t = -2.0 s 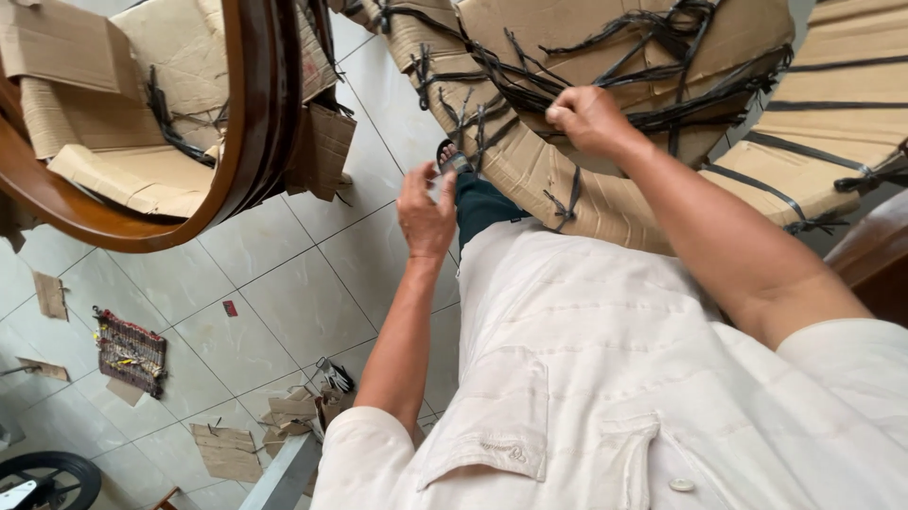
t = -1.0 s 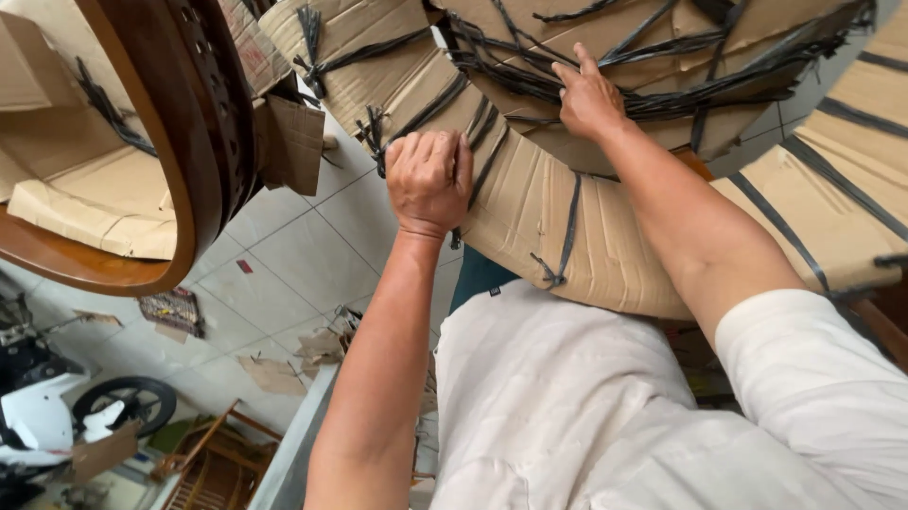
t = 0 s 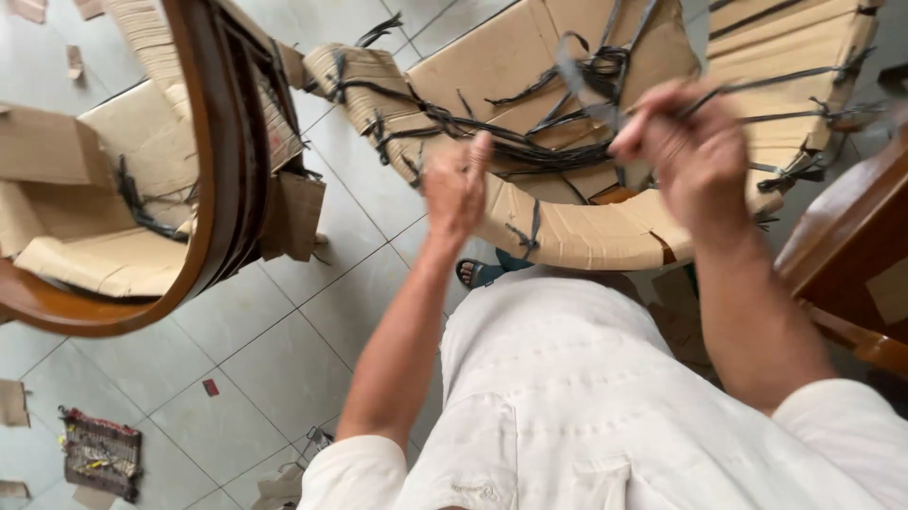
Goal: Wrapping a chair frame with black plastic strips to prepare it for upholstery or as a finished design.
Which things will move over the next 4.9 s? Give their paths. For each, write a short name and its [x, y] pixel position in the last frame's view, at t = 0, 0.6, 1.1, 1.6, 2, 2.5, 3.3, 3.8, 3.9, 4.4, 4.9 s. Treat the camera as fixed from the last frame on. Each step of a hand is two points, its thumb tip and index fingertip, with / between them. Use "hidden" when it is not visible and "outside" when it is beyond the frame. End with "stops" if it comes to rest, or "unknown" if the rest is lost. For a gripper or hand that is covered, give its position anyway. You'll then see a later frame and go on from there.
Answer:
black plastic strip: [603, 106] [549, 233] [584, 184] [674, 194] [687, 107] [484, 215] [514, 169] [530, 185] [528, 195] [504, 224] [487, 220]
left hand: [482, 141]/[470, 184] [370, 263]/[392, 267] [388, 266]/[413, 287] [415, 236]/[408, 239] [412, 246]/[421, 248] [483, 228]/[481, 232] [458, 256]/[458, 272] [473, 251]/[486, 246] [510, 251]/[500, 227] [509, 223]/[510, 227] [489, 224]/[488, 218]
right hand: [644, 114]/[641, 117] [708, 159]/[699, 150] [798, 73]/[794, 63] [866, 19]/[838, 21] [730, 20]/[707, 6] [512, 184]/[502, 190] [538, 147]/[555, 161] [561, 172]/[565, 179] [558, 193]/[563, 197] [506, 214]/[529, 218] [497, 201]/[505, 202]

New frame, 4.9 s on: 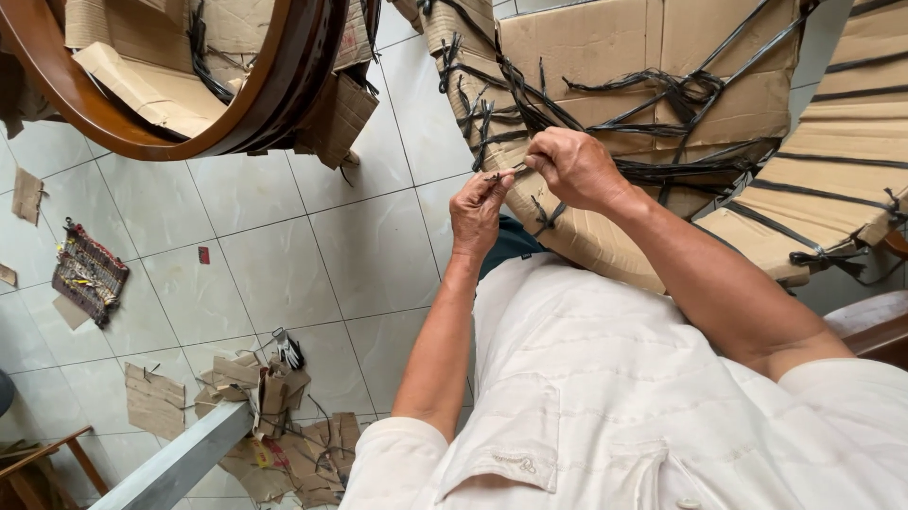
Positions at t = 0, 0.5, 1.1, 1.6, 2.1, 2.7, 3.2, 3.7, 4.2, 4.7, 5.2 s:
black plastic strip: [511, 171] [504, 171] [491, 172] [494, 176] [492, 173] [500, 184] [504, 181] [499, 179] [516, 174] [511, 171] [503, 166]
left hand: [510, 173]/[512, 168] [495, 173]/[495, 166] [497, 175]/[503, 177] [488, 157]/[492, 179] [482, 148]/[489, 169] [489, 180]/[490, 180] [506, 188]/[502, 189] [488, 192]/[489, 198] [495, 182]/[505, 191] [516, 172]/[515, 164] [512, 170]/[513, 167]
right hand: [528, 158]/[535, 162] [518, 156]/[523, 164] [515, 173]/[498, 168] [493, 180]/[495, 168] [493, 183]/[496, 180] [503, 181]/[505, 183] [503, 178]/[502, 179] [512, 163]/[511, 161] [536, 164]/[540, 166] [508, 165]/[510, 165] [508, 155]/[500, 154]

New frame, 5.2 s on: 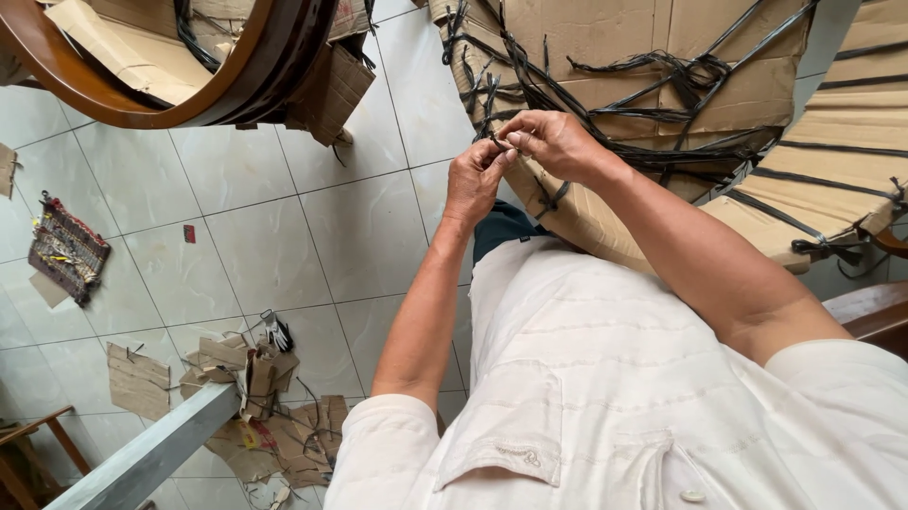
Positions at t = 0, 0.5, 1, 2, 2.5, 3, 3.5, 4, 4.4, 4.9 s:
left hand: [513, 148]/[514, 145] [504, 140]/[506, 145] [498, 135]/[505, 149] [506, 165]/[478, 116] [501, 162]/[473, 124] [497, 161]/[487, 122] [500, 158]/[501, 155] [502, 160]/[503, 157] [493, 174]/[495, 174] [460, 270]/[458, 277]
right hand: [510, 133]/[501, 131] [517, 139]/[516, 147] [505, 144]/[503, 143] [506, 147]/[501, 144] [508, 146]/[501, 147] [513, 151]/[514, 153] [512, 151]/[511, 157] [508, 149]/[510, 151] [518, 136]/[525, 136] [671, 137]/[662, 138]

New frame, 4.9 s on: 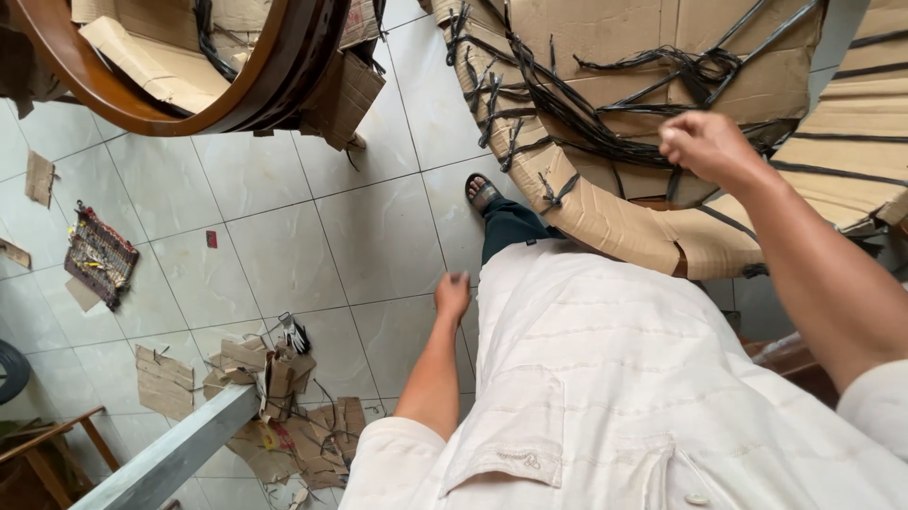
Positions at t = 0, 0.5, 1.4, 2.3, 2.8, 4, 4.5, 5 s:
black plastic strip: hidden hidden hidden hidden hidden [620, 93] [649, 23] [598, 234]
left hand: [466, 272]/[464, 278] [469, 280]/[466, 284] [428, 345]/[432, 345] [551, 156]/[514, 168] [537, 167]/[518, 182] [534, 163]/[517, 174] [534, 170]/[517, 184] [574, 208]/[582, 203]
right hand: [668, 133]/[660, 134] [634, 221]/[632, 219] [650, 221]/[643, 224] [645, 219]/[645, 223] [631, 191]/[622, 193] [582, 93]/[586, 94] [666, 34]/[669, 46] [617, 235]/[613, 238]

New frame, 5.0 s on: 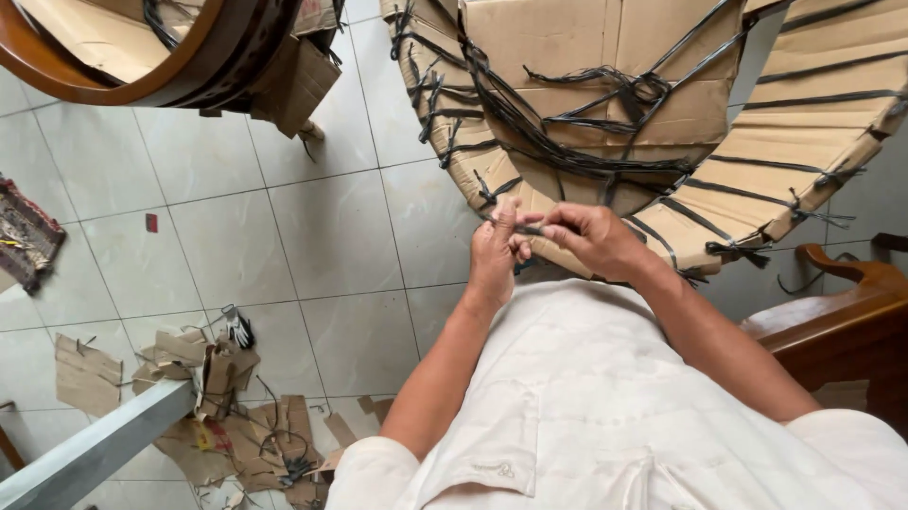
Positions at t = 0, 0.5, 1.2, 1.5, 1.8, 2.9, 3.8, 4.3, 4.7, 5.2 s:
black plastic strip: [531, 229] [539, 211] [580, 220] [557, 213] [576, 187] [502, 170] [511, 173] [475, 157] [468, 156] [474, 168]
left hand: [510, 203]/[520, 200] [462, 197]/[464, 240] [549, 229]/[542, 237] [530, 214]/[529, 225] [502, 222]/[504, 236] [486, 169]/[506, 180] [486, 172]/[498, 170] [406, 191]/[423, 193] [462, 165]/[467, 168] [479, 170]/[490, 173]
right hand: [546, 231]/[543, 234] [600, 207]/[600, 215] [600, 196]/[600, 145] [571, 214]/[566, 210] [588, 180]/[583, 179] [507, 176]/[511, 179] [536, 175]/[544, 180] [534, 131]/[545, 145] [518, 170]/[526, 172] [473, 170]/[483, 172]

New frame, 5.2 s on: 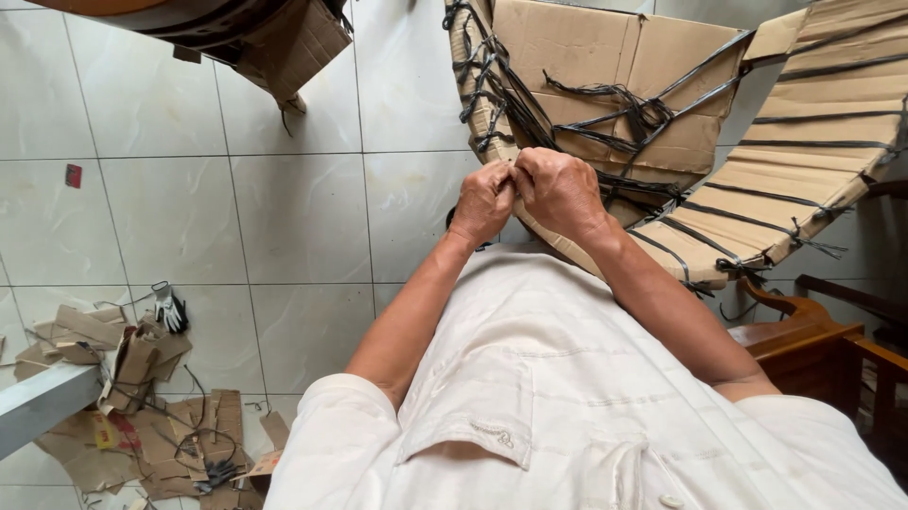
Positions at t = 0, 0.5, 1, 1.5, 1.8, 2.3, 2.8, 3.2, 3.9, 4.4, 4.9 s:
black plastic strip: [512, 170] [511, 168] [512, 166] [489, 159] [498, 162] [496, 159] [499, 173] [504, 171] [519, 168] [521, 166] [505, 161]
left hand: [514, 173]/[523, 178] [517, 165]/[518, 185] [506, 164]/[508, 169] [500, 158]/[505, 174] [499, 150]/[500, 168] [494, 135]/[494, 151] [510, 186]/[493, 171] [502, 182]/[494, 185] [497, 179]/[498, 190] [521, 171]/[525, 161] [511, 168]/[513, 167]
right hand: [515, 172]/[524, 175] [520, 161]/[522, 160] [536, 147]/[537, 155] [509, 175]/[494, 140] [512, 167]/[510, 154] [496, 170]/[499, 170] [505, 171]/[503, 180] [506, 171]/[507, 175] [545, 161]/[547, 164] [522, 162]/[522, 163] [513, 154]/[508, 156]

